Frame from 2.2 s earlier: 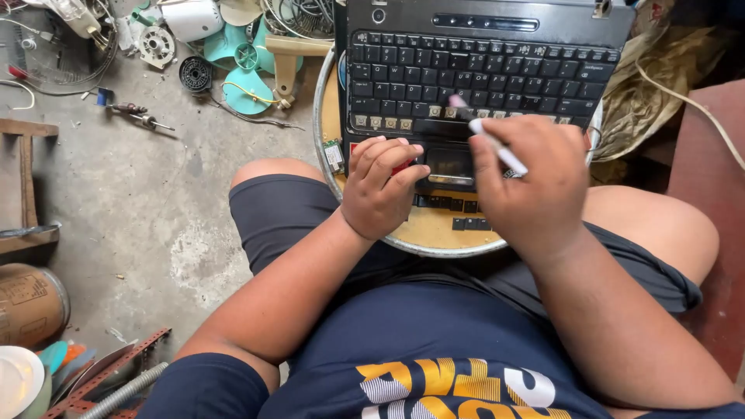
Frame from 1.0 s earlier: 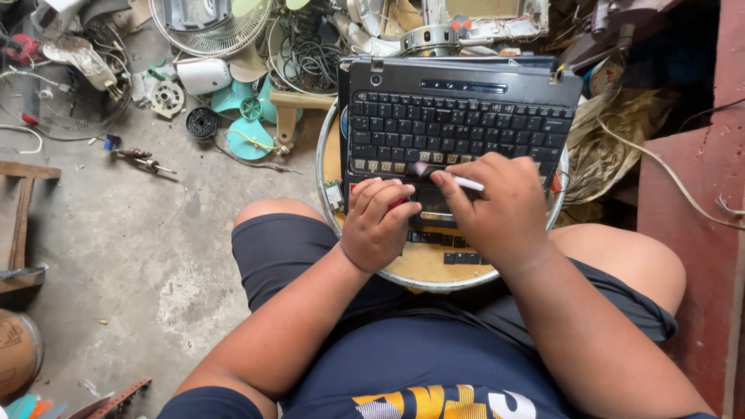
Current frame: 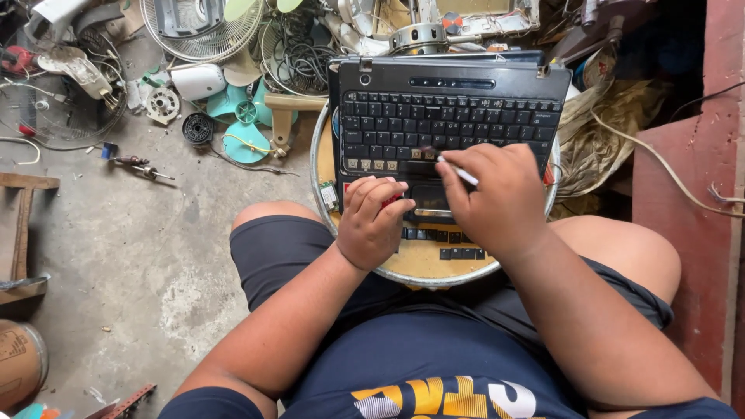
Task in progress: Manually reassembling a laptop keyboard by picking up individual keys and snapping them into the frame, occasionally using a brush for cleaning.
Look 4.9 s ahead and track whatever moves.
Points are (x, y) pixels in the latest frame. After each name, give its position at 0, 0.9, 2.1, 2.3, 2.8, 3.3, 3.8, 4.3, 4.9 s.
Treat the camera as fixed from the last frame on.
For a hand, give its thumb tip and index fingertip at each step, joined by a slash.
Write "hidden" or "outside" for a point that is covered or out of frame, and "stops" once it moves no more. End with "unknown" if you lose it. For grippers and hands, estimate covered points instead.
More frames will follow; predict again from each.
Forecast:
white-handled brush: (452, 168) (493, 160) (431, 168) (434, 165) (442, 162) (445, 163) (449, 159) (477, 179) (489, 283)
left hand: (406, 202)/(417, 200) (405, 207)/(412, 202) (400, 169)/(412, 154) (408, 164)/(413, 155) (407, 160)/(406, 151) (410, 167)/(412, 159) (410, 171)/(412, 164) (364, 153)/(355, 135) (474, 265)/(476, 256)
right hand: (442, 164)/(444, 157) (487, 163)/(497, 155) (430, 167)/(425, 154) (433, 165)/(427, 157) (432, 170)/(431, 161) (434, 169)/(432, 160) (432, 161)/(437, 159) (450, 165)/(456, 171) (486, 265)/(455, 228)

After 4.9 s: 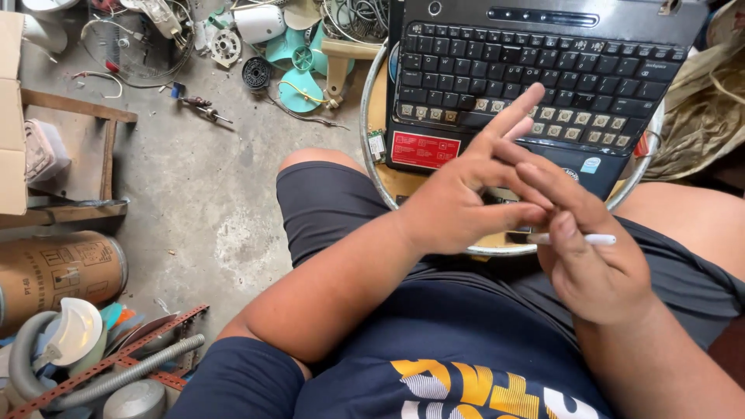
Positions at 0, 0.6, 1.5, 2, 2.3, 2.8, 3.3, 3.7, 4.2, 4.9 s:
white-handled brush: (559, 239) (542, 188) (567, 164) (549, 163) stops
left hand: (539, 221)/(542, 210) (464, 162)/(463, 148) (425, 110)/(420, 112) (416, 108)/(409, 109) (411, 100)/(408, 95) (408, 102)/(409, 96) stops
right hand: (558, 218)/(522, 170) (497, 178)/(497, 154) (534, 166)/(534, 163) (525, 166)/(528, 161) stops

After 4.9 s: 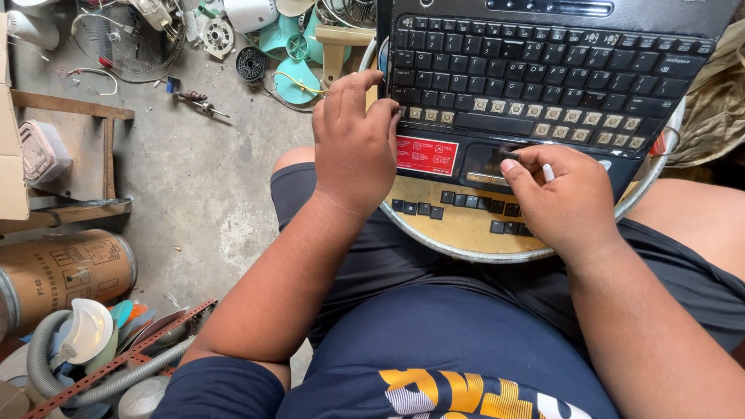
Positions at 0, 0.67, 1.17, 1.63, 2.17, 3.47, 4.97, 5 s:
white-handled brush: (541, 169) (555, 190) (592, 276) (614, 250) (685, 253) (643, 325) (578, 301) (598, 300)
black keycap: hidden hidden hidden hidden hidden (514, 244) (496, 232) (497, 235)
left hand: (394, 113)/(393, 105) (503, 194)/(513, 161) (510, 261)/(521, 259) (495, 216)/(502, 207) (471, 213)/(468, 196) (500, 243)/(518, 239) (481, 243)/(492, 236) (482, 245)/(492, 236)
right hand: (512, 170)/(515, 165) (526, 183)/(513, 177) (555, 262)/(517, 234) (614, 206)/(558, 207) outside/(681, 199) (588, 302)/(637, 317) (534, 289)/(534, 266) (541, 292)/(546, 273)

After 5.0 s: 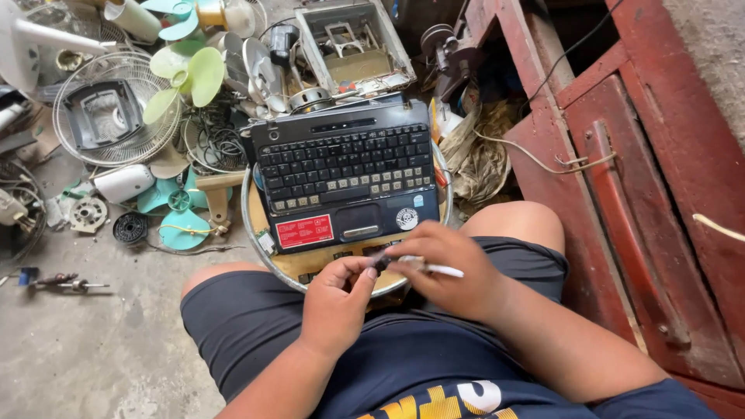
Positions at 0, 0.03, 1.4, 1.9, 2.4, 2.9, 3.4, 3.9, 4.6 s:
white-handled brush: (419, 267) (426, 260) (455, 252) (437, 260) (429, 273) (427, 287) (423, 304) (432, 300) (428, 293)
black keycap: (377, 264) (378, 266) (382, 273) (386, 279) (380, 269) stops
left hand: (370, 274)/(376, 269) (371, 275)/(376, 269) (371, 283)/(377, 271) (380, 280)/(380, 254) (371, 275)/(378, 251) (367, 271)/(393, 262) (370, 274)/(391, 261) (378, 276)/(404, 272) (373, 276)/(394, 279)
right hand: (397, 272)/(389, 253) (400, 271)/(396, 254) (423, 258)/(432, 239) (420, 264)/(425, 251) (396, 280)/(408, 269) (400, 289)/(409, 288) (399, 305)/(399, 310) (405, 304)/(406, 304) (408, 297)/(409, 299)

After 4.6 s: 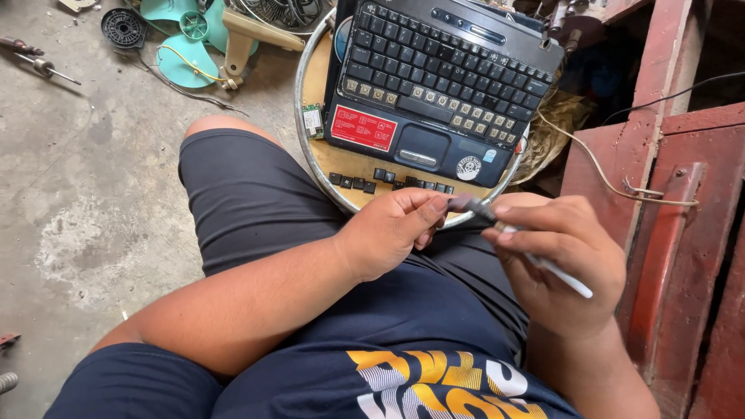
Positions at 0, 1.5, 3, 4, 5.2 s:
white-handled brush: (521, 247) (526, 207) (463, 126) (465, 92) (452, 104)
black keycap: (452, 204) (456, 201) (430, 127) (434, 103) (431, 106)
left hand: (439, 204)/(454, 216) (445, 206)/(451, 201) (418, 122)/(427, 108) (427, 121)/(423, 92) (427, 124)/(422, 96)
right hand: (486, 241)/(501, 244) (490, 210)/(500, 197) (439, 122)/(436, 114) (448, 93)/(450, 88) (435, 98)/(436, 92)

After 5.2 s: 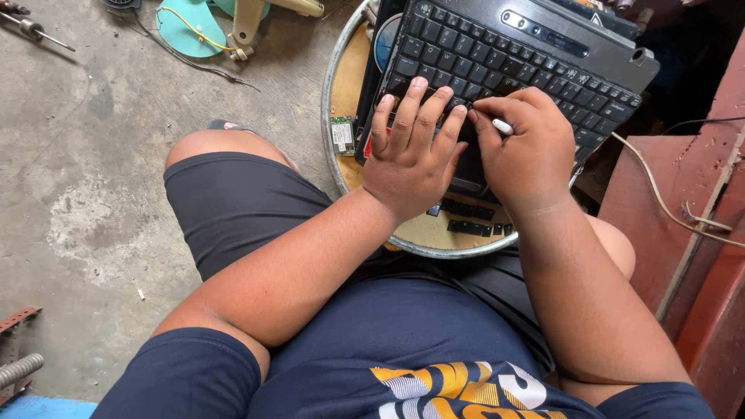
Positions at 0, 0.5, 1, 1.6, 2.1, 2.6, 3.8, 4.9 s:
white-handled brush: (497, 123) (492, 134) (495, 138) (496, 119) (498, 140) (501, 164) (542, 226) (597, 265)
left hand: (462, 141)/(460, 109) (464, 140)/(460, 109) (465, 141)/(461, 109) (461, 140)/(462, 111) (459, 139)/(466, 109) (466, 146)/(464, 111) (407, 190)/(407, 187) (510, 263)/(516, 241)
right hand: (476, 112)/(478, 107) (477, 112)/(475, 107) (478, 112)/(474, 106) (482, 116)/(476, 105) (484, 119)/(477, 106) (485, 130)/(488, 115) (608, 213)/(545, 204) (560, 265)/(590, 260)

